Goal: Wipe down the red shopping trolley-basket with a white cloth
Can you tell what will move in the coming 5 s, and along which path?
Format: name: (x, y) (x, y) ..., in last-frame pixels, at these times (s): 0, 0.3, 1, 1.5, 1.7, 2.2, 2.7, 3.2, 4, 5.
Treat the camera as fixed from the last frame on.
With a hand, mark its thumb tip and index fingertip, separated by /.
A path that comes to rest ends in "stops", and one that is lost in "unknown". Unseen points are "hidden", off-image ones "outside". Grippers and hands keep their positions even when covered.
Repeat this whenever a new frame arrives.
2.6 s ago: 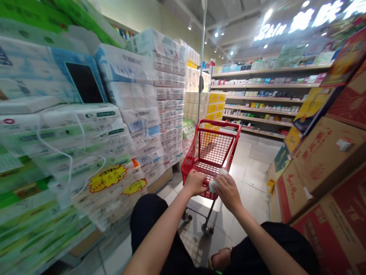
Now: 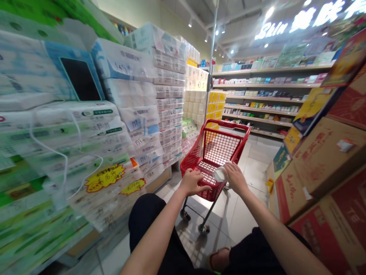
white cloth: (221, 174) (217, 175) (211, 179) (222, 167) (221, 170) (218, 174) (231, 162) (227, 167) (231, 167) (227, 173)
left hand: (210, 188)/(202, 183) (221, 190)/(210, 186) (213, 187)/(204, 185) (213, 185)/(208, 184) stops
right hand: (225, 170)/(221, 167) (220, 172)/(218, 169) (209, 178)/(211, 176) (226, 171)/(222, 166) (226, 176)/(220, 172) (217, 173)/(216, 171) (229, 165)/(227, 163) (226, 168)/(224, 166) (237, 175)/(230, 168) (229, 177)/(227, 166)

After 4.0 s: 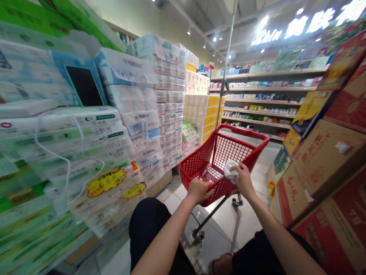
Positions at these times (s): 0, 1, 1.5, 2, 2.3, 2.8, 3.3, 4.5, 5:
white cloth: (231, 170) (228, 176) (227, 177) (228, 176) (218, 185) (232, 175) (218, 187) (236, 171) (223, 178)
right hand: (238, 178)/(231, 171) (230, 180)/(227, 169) (220, 176)/(226, 174) (232, 183)/(224, 171) (217, 190)/(214, 179) (237, 182)/(228, 171) (222, 196)/(214, 181) (239, 177)/(236, 164) (226, 184)/(217, 174)

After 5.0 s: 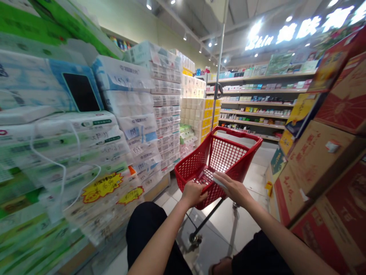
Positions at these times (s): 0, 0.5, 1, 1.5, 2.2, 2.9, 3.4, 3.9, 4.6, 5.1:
white cloth: (220, 180) (226, 174) (227, 175) (209, 190) (212, 186) (216, 181) (211, 187) (214, 177) (214, 176) (229, 167)
left hand: (208, 192)/(204, 192) (208, 193)/(204, 192) (210, 192)/(205, 191) (210, 194)/(204, 192) (208, 194)/(207, 179) (209, 194)/(207, 179) (210, 194)/(204, 193) (203, 189)/(200, 185) (204, 187)/(201, 181) (200, 184)/(197, 182)
right hand: (222, 185)/(214, 175) (228, 180)/(222, 170) (229, 182)/(222, 172) (215, 199)/(206, 185) (220, 193)/(208, 182) (223, 188)/(213, 176) (215, 193)/(206, 184) (216, 184)/(210, 171) (218, 185)/(210, 171) (232, 175)/(226, 162)

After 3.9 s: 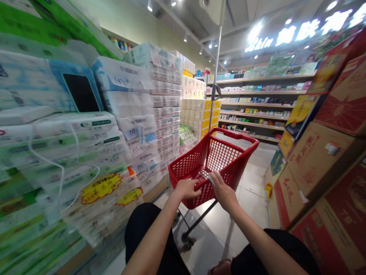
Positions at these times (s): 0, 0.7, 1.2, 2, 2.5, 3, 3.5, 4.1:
white cloth: (213, 178) (213, 177) (228, 168) (229, 168) (230, 169) (216, 177) (210, 185) (221, 183)
left hand: (202, 191)/(199, 186) (203, 188)/(200, 183) (200, 186)/(196, 183) (199, 189)/(198, 184) (199, 190)/(198, 185) (199, 190)/(198, 185) (204, 193)/(204, 185) (196, 198)/(192, 198)
right hand: (215, 185)/(210, 172) (217, 187)/(210, 172) (231, 176)/(225, 163) (235, 176)/(226, 164) (232, 176)/(227, 164) (223, 183)/(214, 172) (213, 192)/(206, 178) (223, 188)/(216, 175)

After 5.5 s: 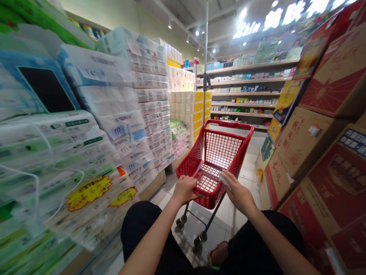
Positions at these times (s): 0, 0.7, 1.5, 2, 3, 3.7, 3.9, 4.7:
red shopping trolley: (213, 164) (209, 164) (202, 164) (200, 164) (202, 165) (203, 165) stops
white cloth: (225, 180) (222, 186) (218, 194) (229, 187) (212, 198) (212, 199) (224, 195) (212, 200)
left hand: (204, 195)/(195, 187) (212, 192)/(204, 188) (201, 194)/(202, 191) (202, 196)/(203, 192) (206, 196)/(206, 195) (207, 198)/(208, 195) (207, 198)/(207, 195) (207, 199)/(207, 188)
right hand: (227, 185)/(220, 172) (226, 196)/(219, 179) (219, 202)/(218, 184) (234, 196)/(228, 180) (216, 206)/(212, 188) (215, 207)/(211, 190) (230, 202)/(223, 186) (211, 209)/(224, 188)

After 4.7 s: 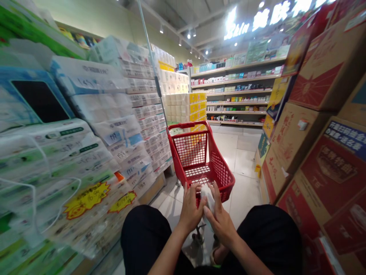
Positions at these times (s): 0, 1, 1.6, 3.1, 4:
white cloth: (207, 198) (200, 197) (200, 194) (197, 189) (206, 177)
left hand: (203, 198)/(202, 187) (200, 202)/(203, 191) (202, 201)/(211, 192) (200, 193)/(201, 186) (213, 184)/(215, 178)
right hand: (207, 207)/(218, 185) (220, 195)/(215, 184) (220, 197)/(217, 192) (227, 187)/(224, 185) (219, 190)/(218, 180)

